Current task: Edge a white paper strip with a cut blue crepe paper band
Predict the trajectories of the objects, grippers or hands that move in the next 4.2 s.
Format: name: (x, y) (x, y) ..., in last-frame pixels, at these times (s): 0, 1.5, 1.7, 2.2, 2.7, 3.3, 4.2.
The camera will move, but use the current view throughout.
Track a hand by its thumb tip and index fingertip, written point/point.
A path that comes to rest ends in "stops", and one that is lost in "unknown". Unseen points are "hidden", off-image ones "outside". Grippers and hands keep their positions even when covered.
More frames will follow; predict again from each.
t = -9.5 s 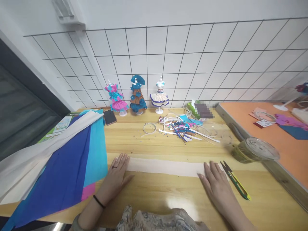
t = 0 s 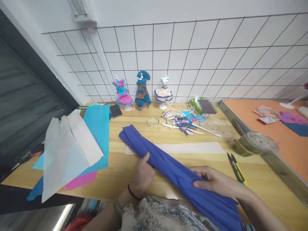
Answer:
narrow white paper strip: (175, 148) (171, 149) (171, 148) (166, 143) (169, 141) (171, 140) (168, 141)
dark blue crepe paper: (176, 173) (173, 186) stops
left hand: (147, 151)/(151, 147) (134, 146)/(134, 145) (135, 145)/(133, 146) (128, 137)/(128, 133) (130, 141)/(134, 136) (130, 134)/(133, 135) (131, 131)/(133, 131)
right hand: (194, 185)/(180, 175) (205, 154)/(202, 149) (204, 154)/(201, 149) (198, 150)/(196, 144) (190, 155)/(185, 145) (157, 159)/(154, 150) (141, 145)/(141, 136)

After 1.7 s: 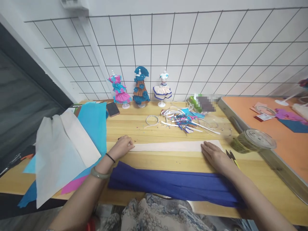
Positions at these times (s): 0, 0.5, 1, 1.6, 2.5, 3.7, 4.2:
narrow white paper strip: (170, 146) (165, 141) (168, 140) (170, 139) (168, 140) (165, 143) (164, 147)
wide white crepe paper sheet: (63, 152) (63, 152) (63, 152) (63, 152) (63, 152) (72, 136) (73, 138)
left hand: (134, 145)/(132, 146) (126, 137)/(126, 132) (129, 141)/(133, 136) (128, 133)/(131, 134) (129, 130)/(132, 130) (83, 157)/(90, 147) (97, 143)/(97, 137)
right hand: (204, 152)/(201, 147) (197, 149)/(195, 142) (190, 154)/(185, 143) (157, 159)/(154, 149) (140, 144)/(140, 135) (155, 145)/(150, 142) (150, 153)/(148, 145)

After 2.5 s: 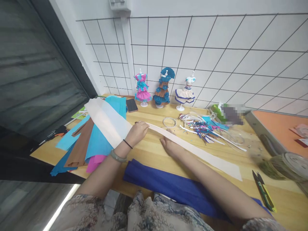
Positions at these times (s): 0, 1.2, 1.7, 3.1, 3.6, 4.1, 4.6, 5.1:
narrow white paper strip: (185, 145) (180, 148) (180, 151) (172, 151) (172, 151) (179, 152) (177, 149) (176, 147)
wide white crepe paper sheet: (107, 121) (95, 124) (98, 126) stops
black smartphone: (131, 105) (131, 105) (131, 105) (108, 102) (103, 112) (104, 116) stops
left hand: (148, 128)/(150, 128) (103, 145)/(109, 137) (117, 134)/(117, 129) (114, 107)/(106, 104) (114, 116)/(97, 107) (145, 139)/(143, 133) (140, 137)/(138, 134) (137, 133)/(136, 125)
right hand: (156, 144)/(156, 135) (171, 147)/(166, 144) (166, 155)/(164, 146) unknown

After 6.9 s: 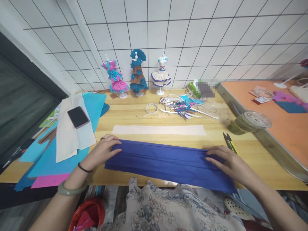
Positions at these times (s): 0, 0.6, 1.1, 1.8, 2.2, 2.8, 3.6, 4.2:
dark blue crepe paper: (166, 164) (165, 151) (164, 149) (166, 148) (163, 148) (156, 145) (155, 145) (159, 146)
left hand: (122, 150)/(123, 145) (123, 141)/(123, 143) (125, 148)/(126, 145) (114, 139)/(115, 137) (114, 142)/(114, 135) (111, 139)/(110, 129) (135, 160)/(142, 155) (118, 165)/(124, 159)
right hand: (208, 162)/(204, 156) (209, 154)/(206, 152) (207, 161)/(204, 156) (226, 150)/(220, 148) (210, 144)/(206, 144) (205, 140)/(204, 135) (204, 163)/(198, 159) (206, 168)/(201, 163)

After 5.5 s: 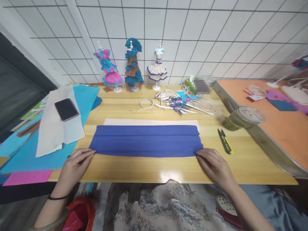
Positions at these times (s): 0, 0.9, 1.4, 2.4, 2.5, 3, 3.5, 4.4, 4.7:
narrow white paper strip: (151, 123) (151, 123) (151, 123) (151, 123) (151, 123) (151, 123) (151, 123) (150, 118) (150, 116)
dark blue crepe paper: (147, 141) (149, 140) (150, 142) (149, 139) (149, 139) (151, 141) (151, 141) (150, 135) (151, 132)
left hand: (93, 155)/(96, 153) (91, 153)/(91, 146) (92, 149)/(89, 140) (95, 147)/(90, 139) (95, 147)/(91, 140) (94, 148)/(91, 140) (93, 148)/(90, 140) (117, 123)/(116, 123) (116, 121)/(116, 118)
right hand: (200, 159)/(196, 155) (203, 156)/(201, 151) (201, 154)/(201, 149) (203, 151)/(201, 144) (203, 152)/(201, 144) (203, 153)/(203, 146) (202, 154)/(203, 146) (183, 125)/(180, 123) (184, 123)/(182, 118)

